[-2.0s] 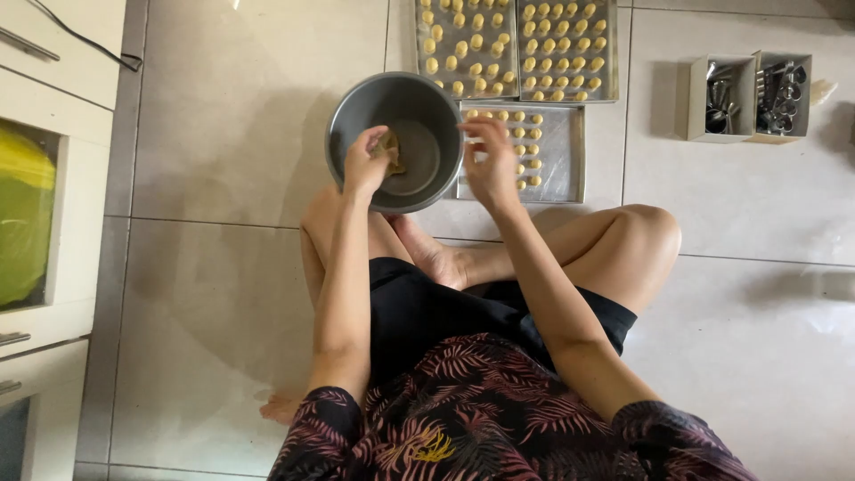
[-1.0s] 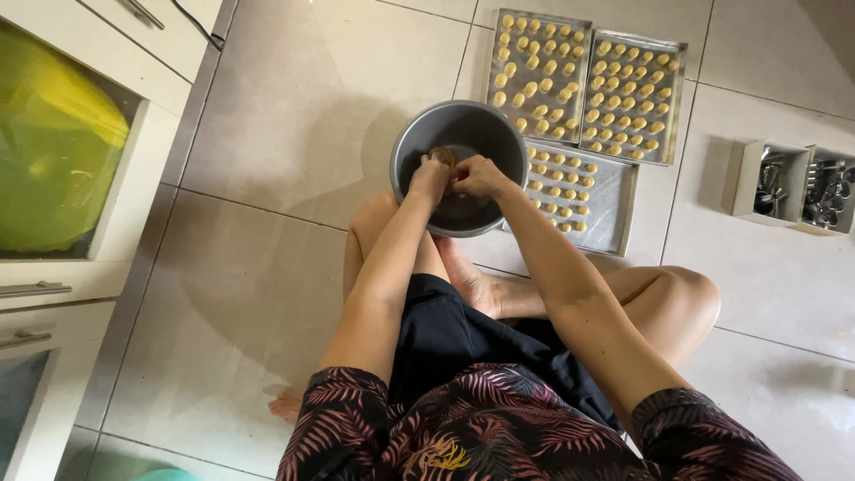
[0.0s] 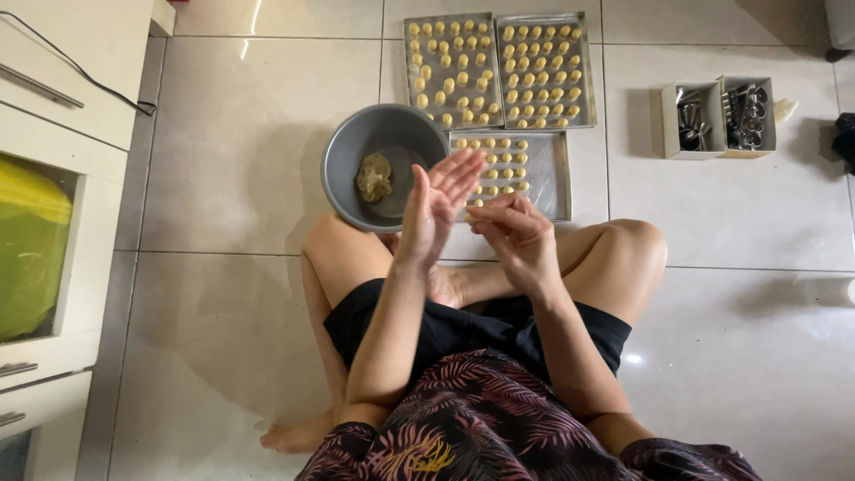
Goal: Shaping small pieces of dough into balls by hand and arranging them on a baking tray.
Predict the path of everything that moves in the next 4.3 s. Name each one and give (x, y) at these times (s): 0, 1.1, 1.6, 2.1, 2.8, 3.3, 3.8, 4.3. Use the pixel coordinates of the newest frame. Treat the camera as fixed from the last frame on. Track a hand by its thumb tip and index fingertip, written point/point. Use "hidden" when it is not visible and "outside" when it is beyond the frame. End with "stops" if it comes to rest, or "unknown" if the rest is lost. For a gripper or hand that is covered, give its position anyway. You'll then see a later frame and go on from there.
left hand: (413, 163)/(467, 144) (398, 186)/(477, 138) (418, 297)/(445, 191) (430, 168)/(522, 156) (447, 184)/(512, 145) (453, 229)/(490, 139) (431, 173)/(518, 138) (444, 266)/(478, 148)
right hand: (474, 225)/(471, 207) (431, 328)/(396, 222) (440, 289)/(429, 169) (450, 273)/(447, 147) (445, 328)/(406, 212) (460, 286)/(447, 157) (467, 292)/(444, 184) (475, 259)/(469, 141)

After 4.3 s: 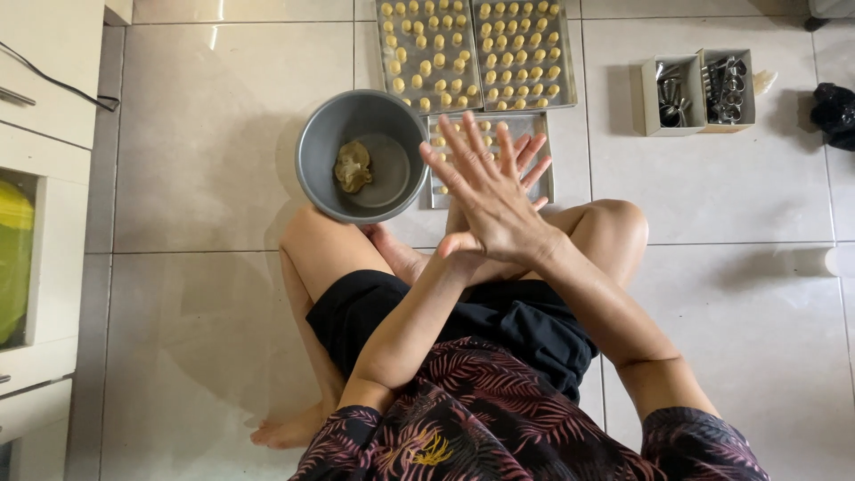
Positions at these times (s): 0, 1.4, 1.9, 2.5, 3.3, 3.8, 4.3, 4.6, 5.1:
small yellow dough ball: hidden (473, 208) (472, 197) (526, 184) (526, 146) (519, 114) (512, 115) (508, 117) (503, 117)
left hand: (433, 253)/(466, 130) (449, 152)/(498, 124) (440, 148)/(496, 123) (394, 159)/(432, 138) (326, 167)/(346, 154) (307, 163)/(330, 147) (289, 171)/(311, 153) (286, 172)/(308, 155) (272, 177)/(291, 158)
right hand: (463, 245)/(457, 123) (497, 204)/(498, 175) (478, 217)/(488, 188) (518, 196)/(528, 185) (522, 156)/(520, 149) (514, 122)/(513, 112) (511, 131)/(512, 110) (507, 130)/(506, 118) (514, 130)/(527, 102)

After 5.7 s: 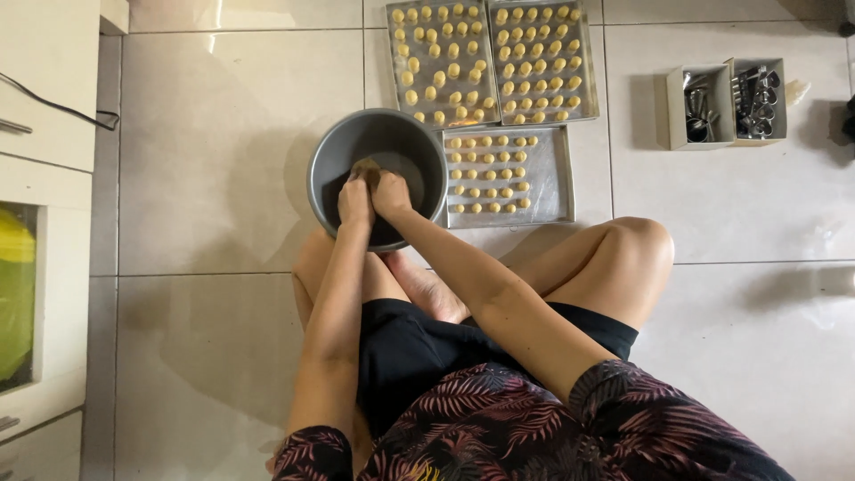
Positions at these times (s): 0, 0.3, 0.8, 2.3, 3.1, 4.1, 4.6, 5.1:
left hand: (369, 188)/(365, 172) (366, 186)/(367, 179) (358, 192)/(360, 191) (449, 187)/(500, 182) (438, 173)/(525, 165) (438, 167)/(494, 133) (434, 292)/(454, 189) (439, 170)/(513, 141)
right hand: (372, 185)/(377, 180) (375, 186)/(370, 183) (371, 187)/(376, 192) (473, 254)/(467, 240) (454, 280)/(450, 152) (456, 316)/(431, 202) (458, 292)/(450, 168) (455, 289)/(449, 160)

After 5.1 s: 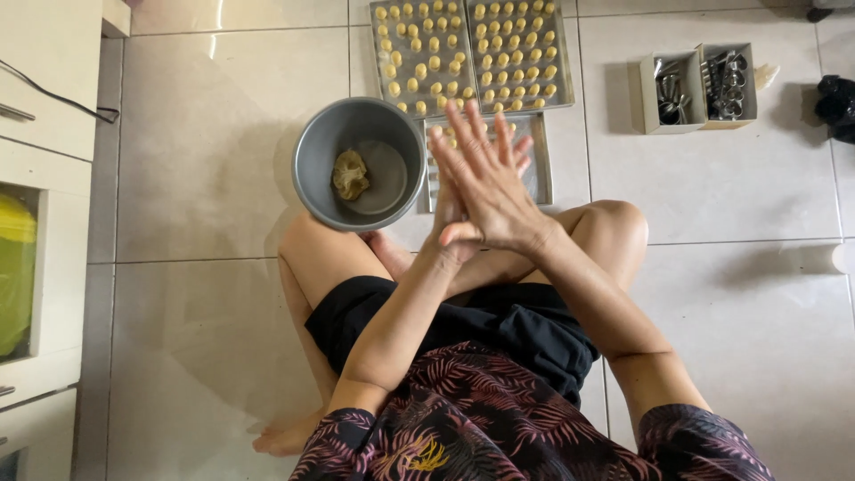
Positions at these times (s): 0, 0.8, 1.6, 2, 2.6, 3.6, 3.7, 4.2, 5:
small yellow dough ball: hidden (465, 196) hidden hidden (463, 196) (514, 144) stops
left hand: (424, 145)/(495, 118) (418, 138)/(481, 104) (446, 148)/(495, 114) (426, 142)/(495, 132) (426, 134)/(486, 102) (317, 161)/(360, 122) (314, 162)/(357, 124) (327, 145)/(330, 134) (340, 174)/(343, 169)
right hand: (441, 252)/(431, 130) (471, 200)/(466, 170) (450, 205)/(458, 113) (463, 209)/(453, 111) (458, 214)/(462, 186) (512, 148)/(517, 135) (510, 152)/(515, 132) (407, 172)/(400, 144) (359, 180)/(354, 175)

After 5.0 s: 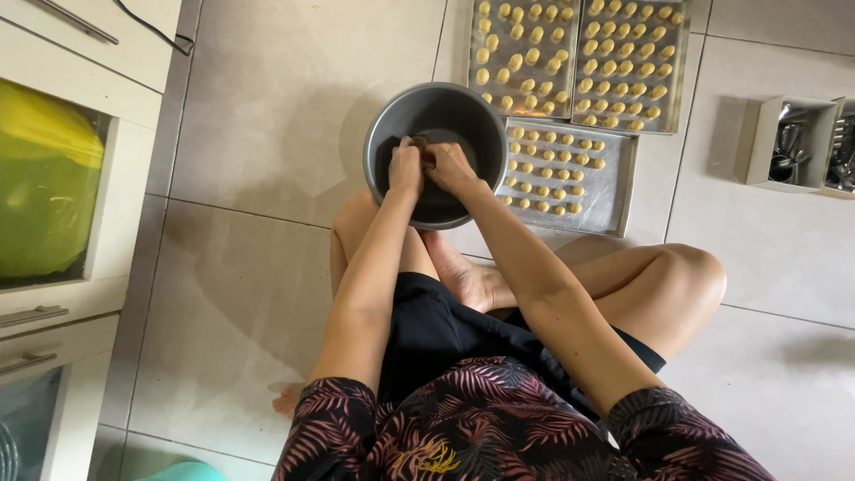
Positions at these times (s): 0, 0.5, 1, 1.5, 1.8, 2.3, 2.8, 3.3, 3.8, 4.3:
large lump of yellow dough: (421, 151) (422, 159) (426, 152) (429, 157) (424, 157) (441, 190) stops
small yellow dough ball: hidden hidden hidden (465, 178) (535, 200) hidden hidden hidden hidden hidden
left hand: (410, 157)/(413, 150) (418, 175)/(417, 159) (412, 158)/(412, 147) (419, 158)/(419, 159) (423, 162)/(420, 158) (525, 186)/(559, 169) (489, 330)/(583, 211) (487, 326)/(567, 217) (494, 332)/(510, 191) (491, 206)/(601, 172)
right hand: (429, 168)/(425, 161) (442, 169)/(442, 164) (437, 165)/(441, 163) (464, 179)/(465, 176) (547, 202)/(545, 193) (513, 277)/(520, 250) (486, 348)/(485, 219) (516, 318)/(535, 186) (500, 346)/(496, 214) (522, 301)/(546, 160)

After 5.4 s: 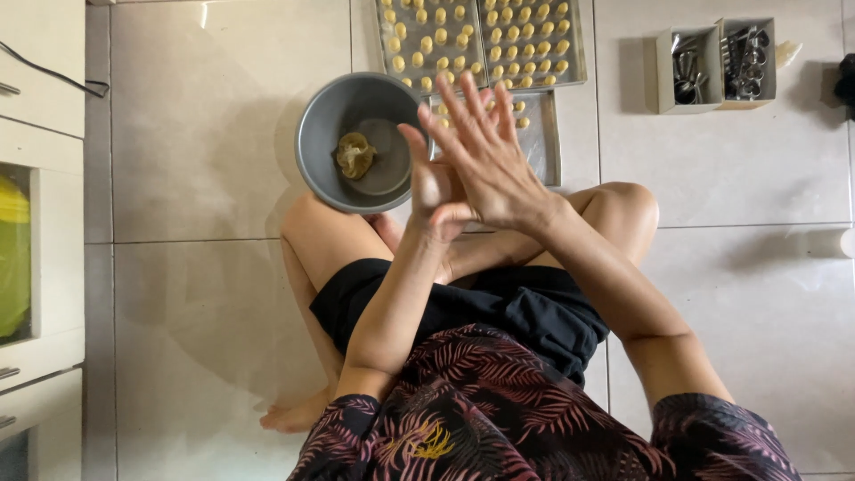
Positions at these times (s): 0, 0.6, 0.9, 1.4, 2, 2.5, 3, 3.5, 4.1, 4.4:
left hand: (395, 132)/(482, 99) (414, 137)/(493, 98) (411, 220)/(431, 101) (408, 110)/(484, 82) (403, 252)/(400, 140) (419, 130)/(501, 130) (413, 125)/(473, 83) (419, 125)/(480, 91) (424, 127)/(493, 97) (434, 129)/(485, 102)
right hand: (437, 232)/(421, 110) (430, 229)/(416, 102) (427, 231)/(414, 103) (428, 239)/(411, 112) (425, 249)/(407, 139) (432, 202)/(439, 94) (477, 180)/(479, 146) (475, 189)/(473, 159) (461, 193)/(452, 175) (482, 194)/(487, 163)

